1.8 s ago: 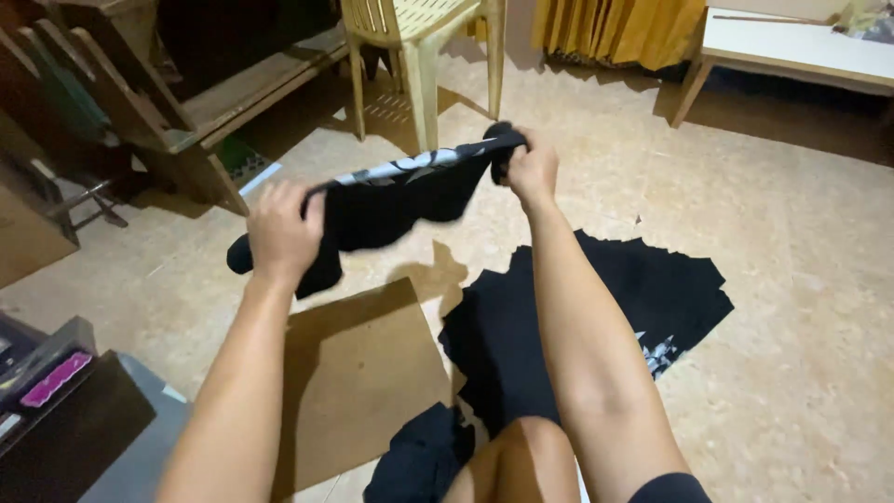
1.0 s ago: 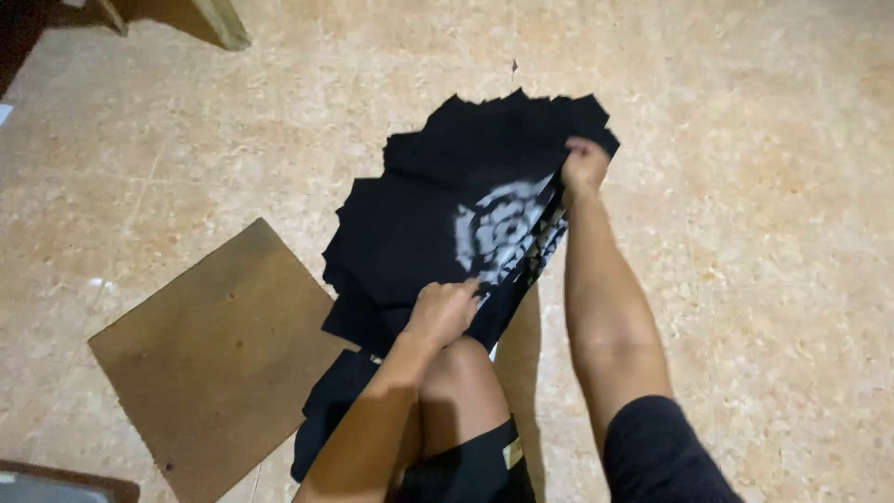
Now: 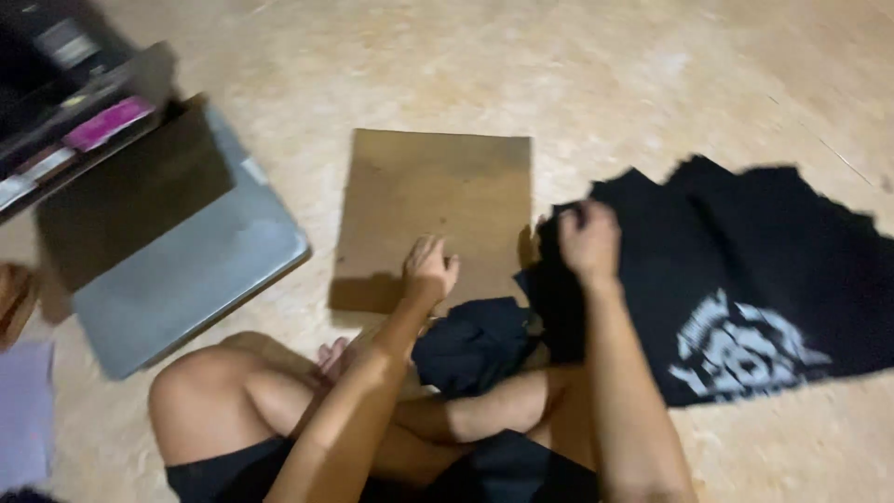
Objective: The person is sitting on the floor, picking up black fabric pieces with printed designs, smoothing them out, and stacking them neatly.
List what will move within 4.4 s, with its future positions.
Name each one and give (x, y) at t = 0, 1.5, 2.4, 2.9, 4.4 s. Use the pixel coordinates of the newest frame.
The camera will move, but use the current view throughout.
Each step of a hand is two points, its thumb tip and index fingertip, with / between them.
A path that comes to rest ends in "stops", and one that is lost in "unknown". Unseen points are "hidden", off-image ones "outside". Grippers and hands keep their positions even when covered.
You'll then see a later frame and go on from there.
black fabric piece with white emblem and lettering: (726, 307) (715, 309) (661, 198) (555, 69) (483, 42)
stack of printed black fabric pieces: (726, 286) (726, 286) (654, 184) (556, 60) (481, 38)
left hand: (457, 256)/(446, 239) (559, 310)/(556, 272) (646, 259)/(668, 239) (513, 113)/(537, 88) (441, 290)/(441, 272)
right hand: (574, 213)/(585, 206) (763, 304)/(781, 307) (714, 213)/(753, 238) (578, 81)/(614, 96) (433, 308)/(446, 298)

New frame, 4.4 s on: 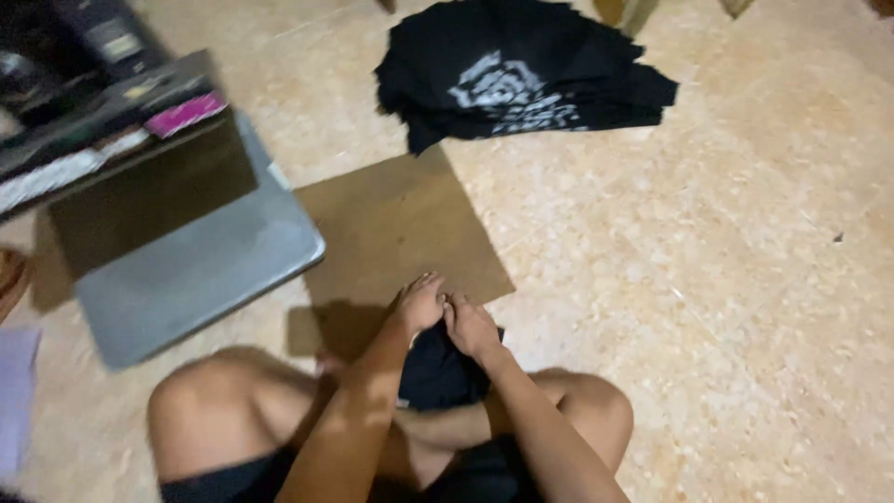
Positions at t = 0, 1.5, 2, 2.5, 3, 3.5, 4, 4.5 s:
stack of plain black fabric pieces: hidden outside outside outside outside (229, 386) (662, 226) (639, 290)
left hand: (443, 296)/(443, 281) outside outside outside outside (285, 448)/(220, 406) (634, 307)/(696, 277) (496, 318)/(500, 297)
right hand: (439, 310)/(451, 302) outside outside outside outside (312, 274)/(341, 260) (715, 285)/(725, 273) (673, 367)/(686, 382)

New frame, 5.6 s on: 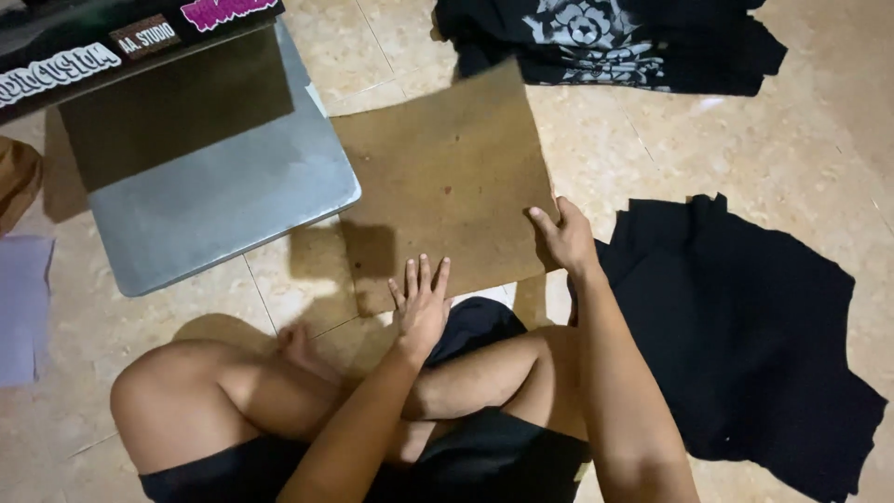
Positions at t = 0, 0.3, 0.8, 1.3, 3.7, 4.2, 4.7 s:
square brown board: (444, 189) (501, 186) (475, 173) (467, 119) stops
black fabric piece with white flower emblem: hidden hidden hidden hidden (580, 117) (621, 156) hidden
left hand: (450, 303)/(448, 262) (468, 300)/(476, 262) (460, 267)/(464, 229) (627, 318)/(623, 301) unknown
right hand: (532, 211)/(546, 218) (583, 242)/(589, 237) (589, 282)/(592, 275) (716, 347)/(722, 337) outside outside unknown

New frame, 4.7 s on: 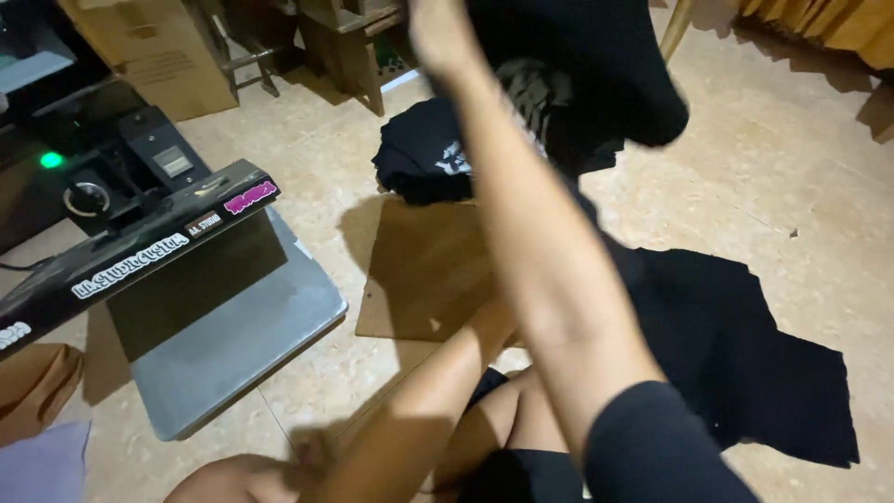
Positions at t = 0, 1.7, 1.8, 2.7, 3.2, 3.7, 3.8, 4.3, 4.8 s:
black fabric piece with white flower emblem: hidden (457, 312) (458, 311) (462, 288) (448, 244) (451, 245) (450, 241) (445, 290) (437, 281)
left hand: (563, 284)/(554, 284) (397, 363)/(394, 366) (412, 331)/(404, 330) (458, 219)/(454, 227) (361, 109)/(360, 114) (375, 171)/(375, 176) (375, 173)/(372, 175) (375, 203)/(370, 195) (371, 193)/(371, 183)

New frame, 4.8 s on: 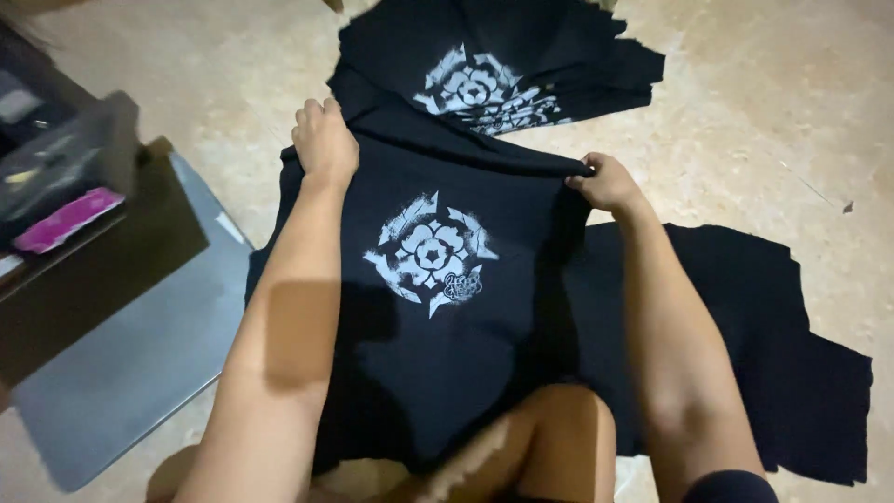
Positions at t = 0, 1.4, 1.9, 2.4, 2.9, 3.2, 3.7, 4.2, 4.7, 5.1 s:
black fabric piece with white flower emblem: (433, 258) (448, 240) (444, 243) (448, 237) (454, 228) (462, 227) (454, 238) (458, 245) (459, 253) (456, 252)
left hand: (337, 129)/(335, 113) (446, 151)/(435, 136) (456, 141)/(430, 127) unknown
right hand: (569, 177)/(577, 170) (477, 141)/(490, 134) (469, 136)/(499, 142) (496, 126)/(525, 141) (492, 97)/(527, 112) (492, 105)/(524, 123) (473, 163)/(481, 144) (545, 274)/(569, 264) (565, 282)/(574, 284) (543, 289)/(553, 269)

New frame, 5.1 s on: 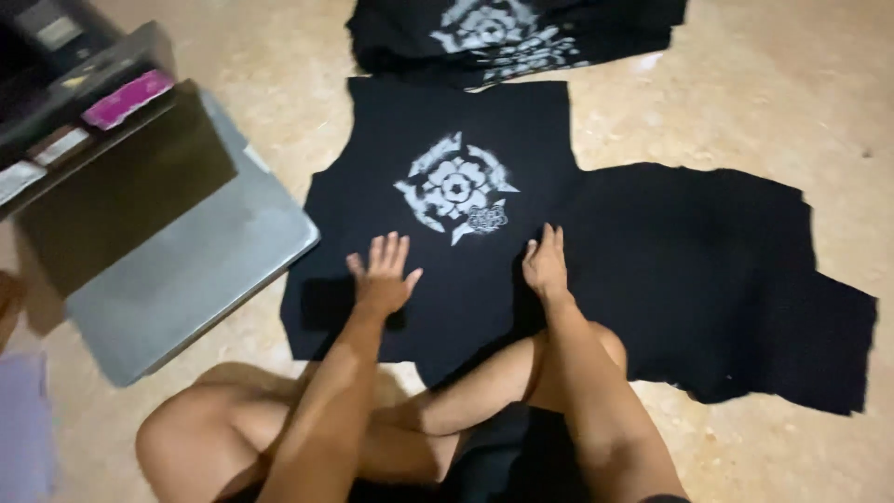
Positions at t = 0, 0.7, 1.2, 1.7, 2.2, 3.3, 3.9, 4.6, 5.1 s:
black fabric piece with white flower emblem: (450, 207) (454, 199) (451, 180) (459, 160) (462, 182) (455, 202) (455, 196) (453, 201) (448, 187)
left hand: (421, 267)/(407, 234) (426, 277)/(436, 237) (439, 241)/(443, 220) (416, 219)/(429, 199) (372, 256)/(380, 234) (443, 203)/(439, 183) (459, 125)/(452, 97) (445, 109)/(412, 108) (458, 176)/(451, 144)
right hand: (531, 242)/(541, 225) (481, 254)/(496, 225) (491, 250)/(483, 210) (506, 229)/(488, 199) (511, 259)/(494, 224) (526, 155)/(532, 149) (496, 117)/(513, 104) (524, 104)/(537, 117) (469, 175)/(480, 149)

